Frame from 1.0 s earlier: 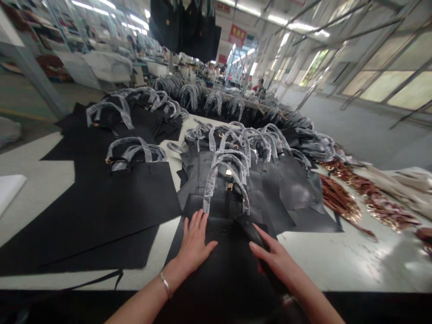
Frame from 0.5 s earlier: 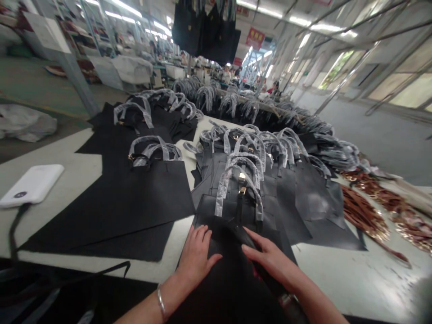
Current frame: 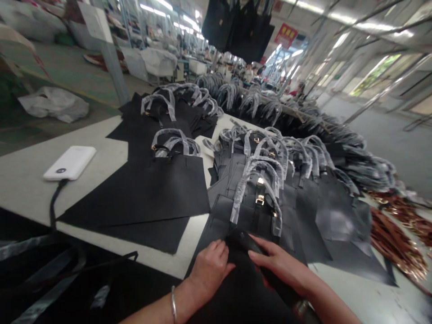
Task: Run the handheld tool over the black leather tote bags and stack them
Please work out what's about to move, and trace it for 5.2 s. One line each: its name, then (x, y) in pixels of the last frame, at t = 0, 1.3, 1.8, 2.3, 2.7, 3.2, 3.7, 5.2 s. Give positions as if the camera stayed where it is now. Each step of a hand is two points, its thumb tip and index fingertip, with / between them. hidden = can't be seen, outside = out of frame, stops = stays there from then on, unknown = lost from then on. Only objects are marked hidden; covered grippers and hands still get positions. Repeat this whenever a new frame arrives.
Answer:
black handheld tool: (260, 259) (245, 267) (245, 272) (247, 272) (244, 275) (243, 271) (244, 272) (245, 261)
black leather tote bag: (240, 274) hidden hidden (247, 282) (248, 295) hidden hidden (246, 281)
right hand: (246, 250)/(241, 235) (244, 280)/(246, 250) (242, 286)/(250, 253) (241, 287)/(250, 252) (241, 290)/(251, 254) (241, 287)/(251, 254) (240, 287)/(251, 254) (245, 280)/(245, 244)

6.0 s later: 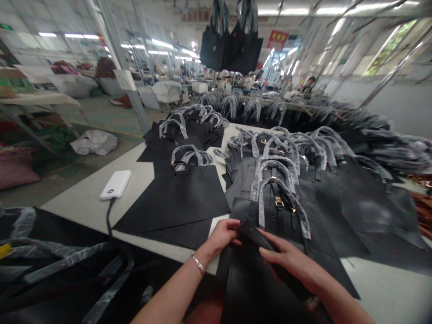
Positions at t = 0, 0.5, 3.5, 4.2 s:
black handheld tool: (265, 248) (270, 234) outside (356, 317)
black leather tote bag: (273, 279) (270, 275) (284, 281) (283, 295)
left hand: (246, 234)/(245, 227) (245, 232)/(246, 231) (303, 260)/(301, 253) (288, 282)/(289, 261)
right hand: (259, 243)/(255, 225) (259, 233)/(262, 215) outside (343, 291)/(327, 273)

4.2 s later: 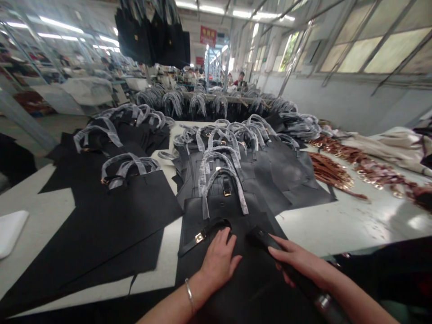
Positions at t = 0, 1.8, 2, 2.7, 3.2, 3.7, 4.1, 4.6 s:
black handheld tool: (280, 259) (222, 254) (221, 220) (240, 233) (253, 242) (243, 261) (247, 248) (244, 272)
black leather tote bag: (236, 270) (225, 268) (225, 268) (229, 240) (229, 265) (233, 273) (231, 272) (232, 283)
left hand: (239, 257)/(238, 238) (214, 280)/(214, 284) (214, 272)/(211, 280) (206, 200)/(212, 193) (203, 248)/(211, 246) (222, 261)/(228, 253) (218, 255)/(227, 252) (225, 265)/(225, 254)
right hand: (269, 245)/(264, 234) (212, 253)/(211, 238) (214, 226)/(217, 208) unknown

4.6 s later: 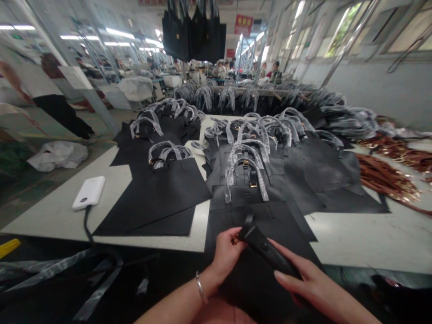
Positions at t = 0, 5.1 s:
black leather tote bag: (257, 261) (144, 149)
left hand: (250, 244)/(250, 236) (251, 187)/(250, 182)

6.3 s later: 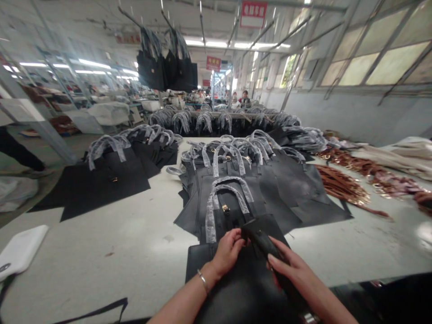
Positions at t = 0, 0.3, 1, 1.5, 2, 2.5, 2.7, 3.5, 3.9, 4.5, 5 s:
black handheld tool: (271, 253) (272, 257) (272, 255) (267, 257) (262, 254) (261, 262) (276, 248) (271, 265) (252, 277) (258, 264) (263, 277)
black leather tote bag: (240, 288) (239, 291) (241, 290) (237, 288) (237, 289) (239, 288) (239, 286) (235, 286) (236, 301) (243, 302) (244, 302)
left hand: (244, 240)/(247, 235) (246, 241)/(249, 233) (243, 240)/(246, 231) (228, 234)/(231, 237) (236, 236)/(239, 241) (238, 237)/(241, 245) (237, 216)/(242, 220) (224, 236)/(221, 231) (228, 257)/(231, 258) (226, 262)/(225, 264) (238, 269)/(237, 268)
right hand: (270, 255)/(267, 239) (272, 257)/(268, 242) (268, 252)/(265, 239) (267, 262)/(267, 246) (262, 256)/(259, 241) (264, 260)/(259, 247) (271, 248)/(270, 237) (273, 273)/(269, 253) (258, 286)/(250, 264) (261, 273)/(257, 256) (270, 290)/(265, 268)

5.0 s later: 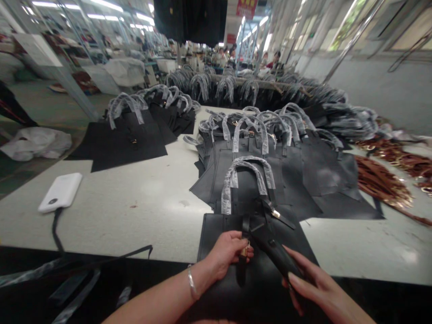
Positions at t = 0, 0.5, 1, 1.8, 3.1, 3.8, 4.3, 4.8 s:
black handheld tool: (278, 255) (273, 256) (275, 251) (252, 239) (231, 214) (232, 241) stops
black leather tote bag: (255, 270) (256, 269) (251, 268) (249, 265) (247, 253) (247, 258) (242, 261) (244, 256)
left hand: (252, 242)/(250, 241) (250, 244)/(252, 241) (237, 230)/(239, 224) (241, 266)/(246, 251) (241, 265)/(245, 249) (206, 218)/(205, 218) (205, 211)/(202, 215) (205, 220)/(203, 210)
right hand: (288, 269)/(279, 246) (280, 265)/(271, 245) (276, 252)/(273, 238) (238, 228)/(235, 227) (215, 208)/(220, 198) (224, 242)/(228, 226) stops

